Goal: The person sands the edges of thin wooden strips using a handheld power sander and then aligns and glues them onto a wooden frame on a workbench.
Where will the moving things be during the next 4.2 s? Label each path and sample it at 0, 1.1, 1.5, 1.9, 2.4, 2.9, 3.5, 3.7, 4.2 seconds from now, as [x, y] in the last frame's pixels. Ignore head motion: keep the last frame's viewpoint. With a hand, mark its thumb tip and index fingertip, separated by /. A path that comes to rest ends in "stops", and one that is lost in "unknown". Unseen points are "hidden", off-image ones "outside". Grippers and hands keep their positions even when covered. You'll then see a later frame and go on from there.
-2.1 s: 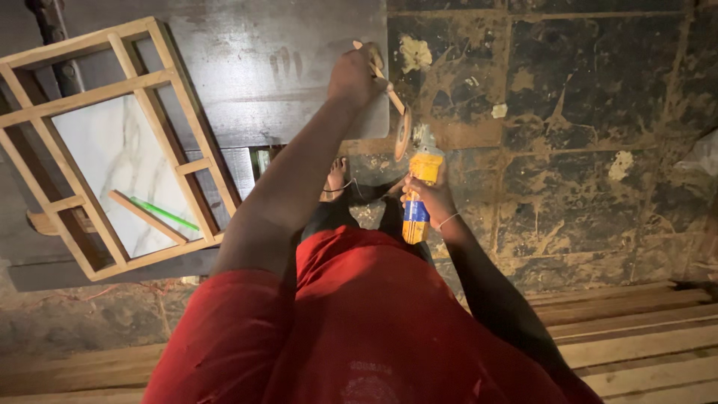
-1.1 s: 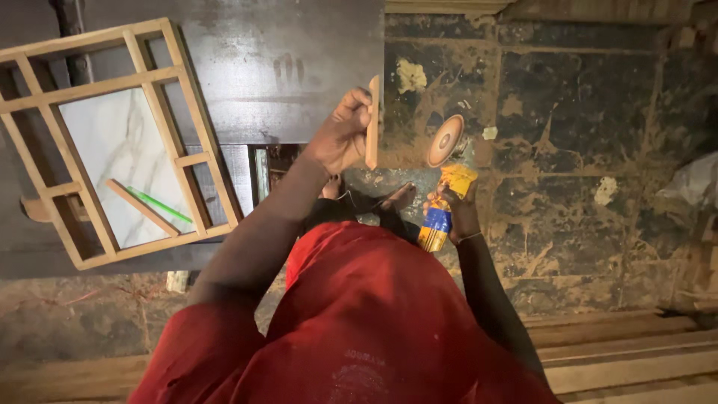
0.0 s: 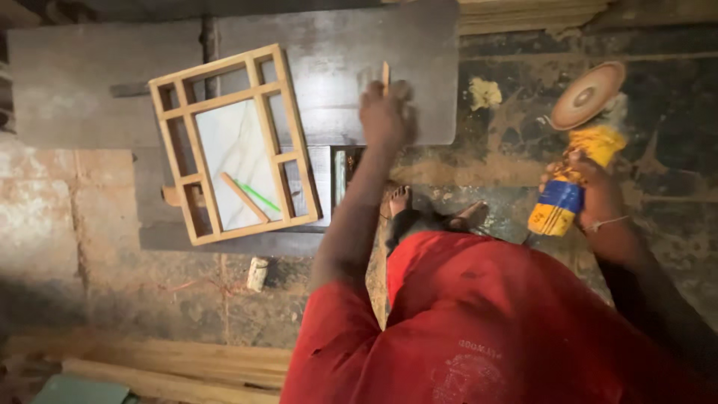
yellow and blue angle grinder with sanding disc: [583, 157] [448, 150] [324, 211] [168, 239] [41, 164] [38, 144] [46, 133] stops
thin mitred wooden strip: [386, 85] [378, 102] stops
thin mitred wooden strip: [245, 198] [245, 198] [245, 198] [245, 198] [245, 198] [245, 198] [244, 200] [239, 190] [237, 176]
dark metal try square: [132, 89] [132, 89] [132, 89] [132, 89] [132, 89] [132, 89] [132, 89] [131, 129] [128, 122]
left hand: [412, 103]/[405, 93] [456, 236]/[408, 175] [335, 279]/[308, 245] [202, 264]/[180, 263] [68, 190]/[42, 189] [62, 166]/[25, 162] [136, 172]/[123, 158] [132, 164]/[124, 156] [119, 151]/[123, 147]
right hand: [575, 163]/[568, 160] [436, 170]/[435, 157] [352, 221]/[353, 192] [333, 204]/[331, 195] [287, 198]/[298, 185] [272, 204]/[285, 196] [206, 203]/[209, 193] [208, 198]/[205, 188] [220, 186]/[210, 177]

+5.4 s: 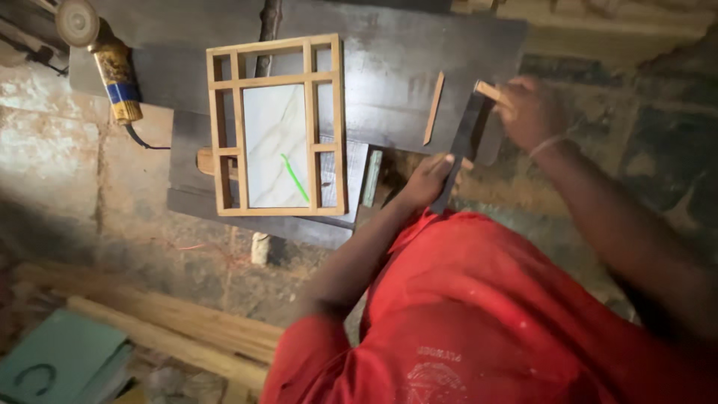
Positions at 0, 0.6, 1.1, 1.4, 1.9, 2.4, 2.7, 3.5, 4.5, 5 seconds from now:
thin mitred wooden strip: [433, 108] [450, 116] [452, 116] [455, 115] [460, 119] [466, 116] stops
thin mitred wooden strip: [497, 97] [489, 103] [478, 108] [485, 113] [485, 104] stops
dark metal try square: [464, 137] [463, 128] [467, 118] [467, 116] [476, 113] [481, 113] [479, 109] [480, 106] [483, 116] [483, 116]
left hand: [448, 158]/[463, 169] [465, 134]/[439, 106] [483, 124]/[457, 101] [479, 121]/[463, 96] [483, 124]/[467, 99] [485, 123]/[468, 97] [483, 121]/[466, 97] [482, 123]/[465, 99] [474, 119]/[471, 96] [474, 114]/[473, 96]
right hand: [497, 113]/[500, 93] [487, 102]/[482, 84] [495, 102]/[491, 84] [497, 103]/[501, 90] [508, 89]/[502, 85] [505, 91]/[492, 86] [502, 92]/[489, 85] [497, 109]/[488, 85] [496, 93]/[492, 87] [493, 95]/[490, 89]

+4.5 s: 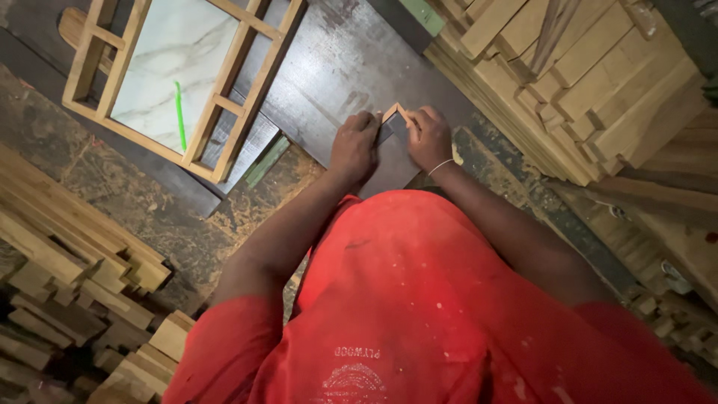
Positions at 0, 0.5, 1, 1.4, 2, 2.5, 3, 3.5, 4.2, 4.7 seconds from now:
thin mitred wooden strip: [385, 117] [384, 121] [383, 117] [380, 123] [364, 131] [361, 135] [361, 133] [371, 129] stops
thin mitred wooden strip: [408, 121] [409, 124] [406, 119] [403, 124] [394, 124] [393, 130] stops
dark metal try square: [388, 129] [388, 129] [388, 129] [388, 129] [388, 129] [370, 150] [373, 144] [377, 139] stops
left hand: [372, 136]/[382, 112] [374, 132]/[383, 114] [375, 130]/[383, 115] [368, 134]/[386, 109] [367, 136]/[383, 104] [367, 133]/[380, 105] [367, 132]/[380, 105] [367, 137]/[373, 120] [375, 152]/[371, 128] [377, 153]/[372, 129]
right hand: [409, 124]/[409, 115] [405, 123]/[406, 116] [403, 122]/[405, 114] [401, 124]/[403, 117] [395, 129]/[398, 122] [386, 143]/[393, 120] [381, 151]/[391, 125] [383, 146]/[392, 127] [398, 135]/[393, 127] [397, 133]/[398, 126]

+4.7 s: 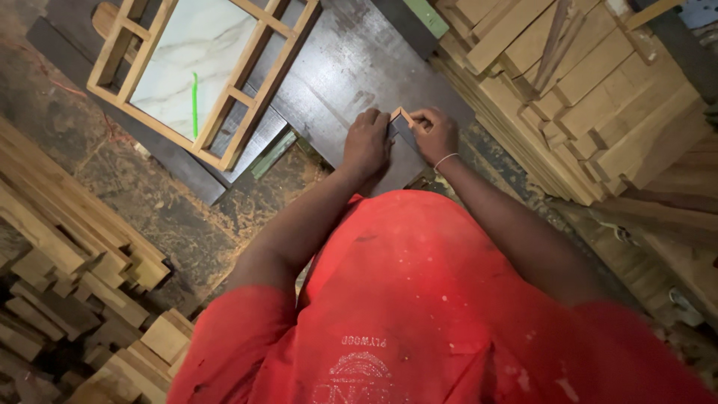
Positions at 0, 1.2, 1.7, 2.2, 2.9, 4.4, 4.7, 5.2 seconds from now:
thin mitred wooden strip: [392, 118] [397, 117] [391, 120] [387, 116] [378, 115] [375, 127] stops
dark metal try square: [398, 128] [400, 131] [390, 133] [387, 128] [383, 124] [384, 136] stops
left hand: [391, 142]/[388, 118] [393, 141]/[392, 121] [391, 147]/[388, 122] [385, 143]/[382, 119] [382, 137]/[374, 107] [373, 155]/[366, 134] stops
right hand: [411, 125]/[412, 118] [422, 126]/[417, 109] [422, 130]/[413, 108] [418, 126]/[409, 106] [415, 117]/[421, 104] [396, 151]/[405, 128] stops

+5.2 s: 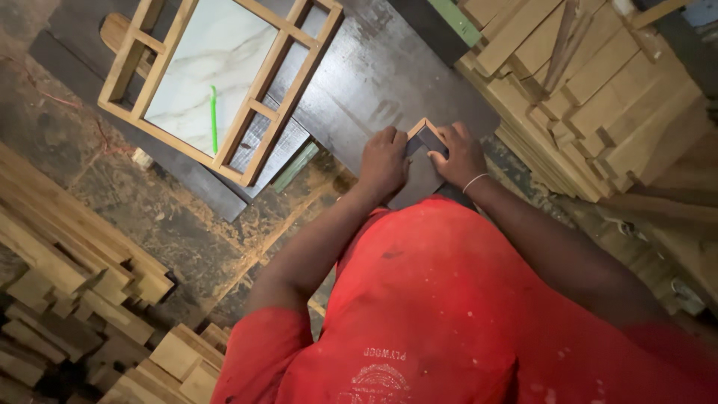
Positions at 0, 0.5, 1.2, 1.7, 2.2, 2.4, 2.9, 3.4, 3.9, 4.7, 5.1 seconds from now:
thin mitred wooden strip: [439, 135] [438, 139] [439, 136] [436, 139] [448, 124] [450, 135] [446, 134] [439, 145] stops
left hand: [409, 162]/[405, 143] [402, 153]/[401, 142] [401, 152]/[403, 140] [401, 153]/[402, 145] [400, 152]/[401, 142] [401, 150]/[402, 142] [405, 152]/[406, 142] [405, 153]/[410, 142] [407, 159]/[410, 146] [412, 166]/[408, 147] [412, 167]/[407, 148]
right hand: [430, 156]/[438, 134] [437, 143]/[441, 135] [441, 142]/[441, 133] [438, 142]/[439, 136] [464, 144]/[456, 141] [473, 148]/[464, 143] [449, 141]/[446, 130] [444, 148]/[441, 139] [438, 151]/[441, 145] [427, 159]/[438, 142] [427, 159]/[439, 143]

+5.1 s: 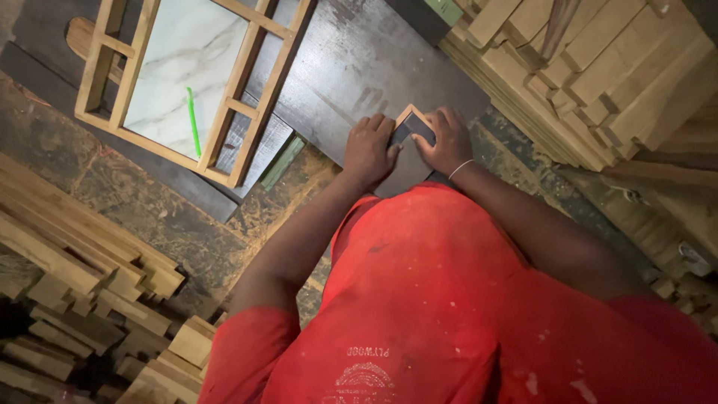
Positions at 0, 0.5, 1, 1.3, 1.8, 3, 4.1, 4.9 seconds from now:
thin mitred wooden strip: [396, 125] [389, 115] [350, 108] [365, 124] [374, 123] [379, 123] [385, 119] [377, 131]
thin mitred wooden strip: [426, 121] [417, 112] [406, 115] [409, 116] [409, 115] [406, 119] stops
dark metal try square: [406, 130] [400, 122] [378, 135] [383, 134] [387, 129] [387, 130] [392, 130] [387, 136]
left hand: [399, 148]/[393, 129] [387, 127]/[383, 119] [347, 110]/[323, 82] [352, 147]/[344, 136] [370, 143]/[369, 127] [373, 138]/[377, 122] [386, 152]/[383, 115] [372, 133]/[382, 124]
right hand: [416, 137]/[426, 120] [410, 133]/[419, 114] [399, 134]/[410, 115] [401, 134]/[410, 116] [400, 134]/[409, 116] [396, 136]/[404, 115] [398, 137]/[404, 112] [397, 139]/[402, 117]

